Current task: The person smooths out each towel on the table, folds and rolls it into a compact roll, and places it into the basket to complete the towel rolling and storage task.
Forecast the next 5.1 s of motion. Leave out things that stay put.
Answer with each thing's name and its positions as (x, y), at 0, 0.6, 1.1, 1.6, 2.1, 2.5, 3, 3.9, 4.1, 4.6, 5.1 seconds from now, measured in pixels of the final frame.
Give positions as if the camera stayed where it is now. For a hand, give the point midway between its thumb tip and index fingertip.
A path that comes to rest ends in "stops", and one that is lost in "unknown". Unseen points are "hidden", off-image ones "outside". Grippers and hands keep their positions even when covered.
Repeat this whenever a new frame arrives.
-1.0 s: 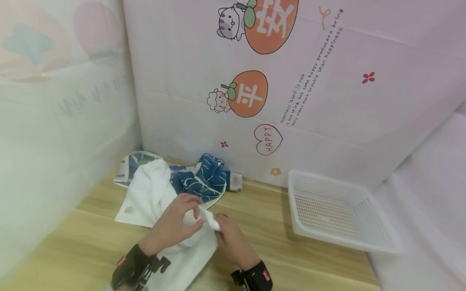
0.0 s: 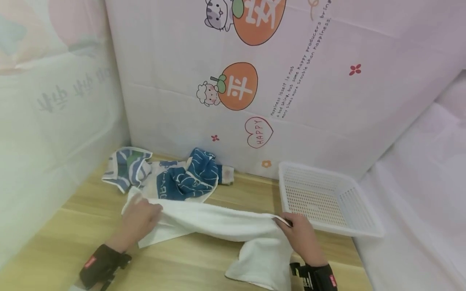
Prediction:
white towel: (222, 223) (208, 242) (208, 251) (214, 253) (205, 249) (193, 217) (192, 202) (187, 254) (189, 253) (192, 254) (189, 254)
blue and beige lettered towel: (187, 179) (187, 179) (187, 179) (187, 179) (187, 179) (187, 179) (187, 179) (187, 179) (184, 183) (186, 168) (181, 173)
left hand: (163, 216) (172, 221) (257, 234) (201, 244) (141, 210) (121, 166) (72, 177) (141, 212) (175, 199) (174, 177) (144, 207)
right hand: (284, 224) (279, 231) (264, 233) (281, 235) (299, 245) (286, 229) (309, 213) (272, 241) (258, 233) (262, 243) (266, 227)

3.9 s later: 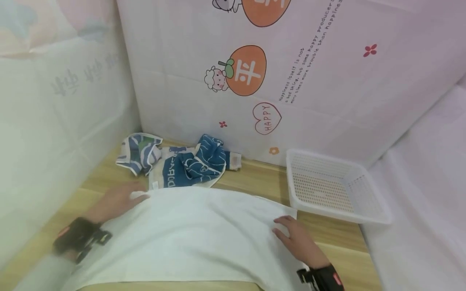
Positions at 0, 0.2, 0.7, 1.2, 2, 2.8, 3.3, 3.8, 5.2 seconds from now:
white towel: (195, 236) (197, 235) (201, 237) (197, 237) (196, 240) (198, 247) (203, 238) (198, 228) (200, 234)
blue and beige lettered towel: (192, 166) (192, 165) (194, 154) (190, 157) stops
left hand: (152, 195) (184, 184) (183, 164) (154, 192) (160, 204) (154, 218) (157, 189) (155, 163) (152, 172)
right hand: (278, 227) (265, 220) (268, 229) (273, 214) (275, 222) (276, 223) (278, 223) (278, 222) (282, 206)

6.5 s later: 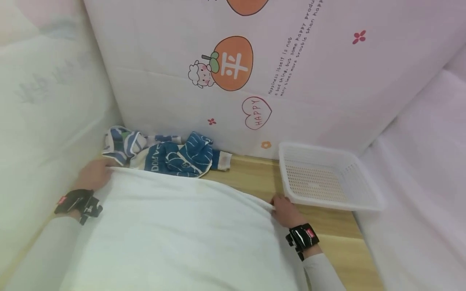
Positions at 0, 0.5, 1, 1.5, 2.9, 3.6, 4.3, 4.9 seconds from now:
white towel: (182, 234) (180, 232) (186, 229) (193, 199) (192, 219) (193, 220) (193, 218) (189, 219)
left hand: (118, 168) (114, 166) (110, 155) (100, 135) (99, 225) (102, 186) (100, 195) (84, 213)
right hand: (277, 209) (271, 200) (281, 174) (296, 157) (285, 240) (299, 216) (297, 222) (294, 225)

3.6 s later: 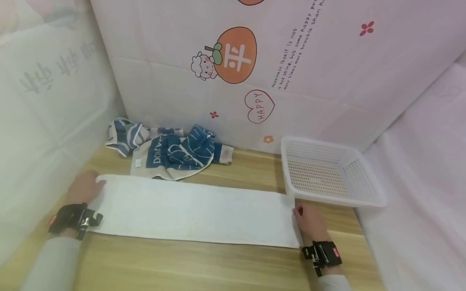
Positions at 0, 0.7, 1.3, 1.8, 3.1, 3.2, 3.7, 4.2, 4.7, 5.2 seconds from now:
white towel: (194, 213) (194, 211) (190, 211) (177, 207) (213, 213) (217, 215) (209, 208) (212, 210) (212, 207) (226, 211)
left hand: (104, 178) (103, 186) (87, 204) (71, 196) (211, 183) (221, 193) (228, 208) (222, 213) (201, 194) (204, 198)
right hand: (299, 211) (297, 217) (294, 220) (279, 213) (234, 191) (230, 195) (227, 204) (227, 209) (229, 196) (267, 204)

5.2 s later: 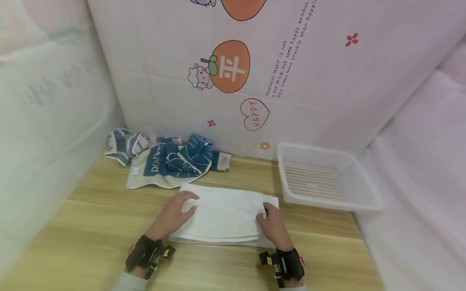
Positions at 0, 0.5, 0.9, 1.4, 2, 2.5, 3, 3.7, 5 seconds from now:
white towel: (224, 215) (233, 217) (236, 217) (240, 219) (239, 219) (229, 217) (235, 216) (243, 210) (241, 205)
left hand: (202, 203) (208, 221) (205, 232) (204, 233) (218, 207) (202, 212) (207, 234) (230, 248) (232, 234)
right hand: (264, 208) (282, 215) (284, 212) (292, 220) (280, 216) (250, 215) (246, 197) (244, 188) (249, 235)

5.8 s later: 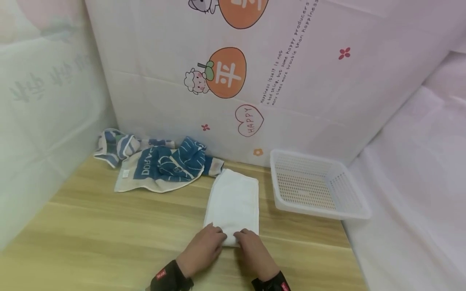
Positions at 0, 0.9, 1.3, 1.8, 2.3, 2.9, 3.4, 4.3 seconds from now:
white towel: (234, 208) (234, 208) (232, 219) (232, 217) (231, 221) (231, 221) (229, 225) (223, 229)
left hand: (228, 242) (228, 236) (227, 243) (229, 237) (227, 236) (227, 233) (228, 228) (224, 222)
right hand: (242, 241) (243, 243) (241, 240) (240, 241) (238, 236) (240, 230) (242, 237) (234, 231)

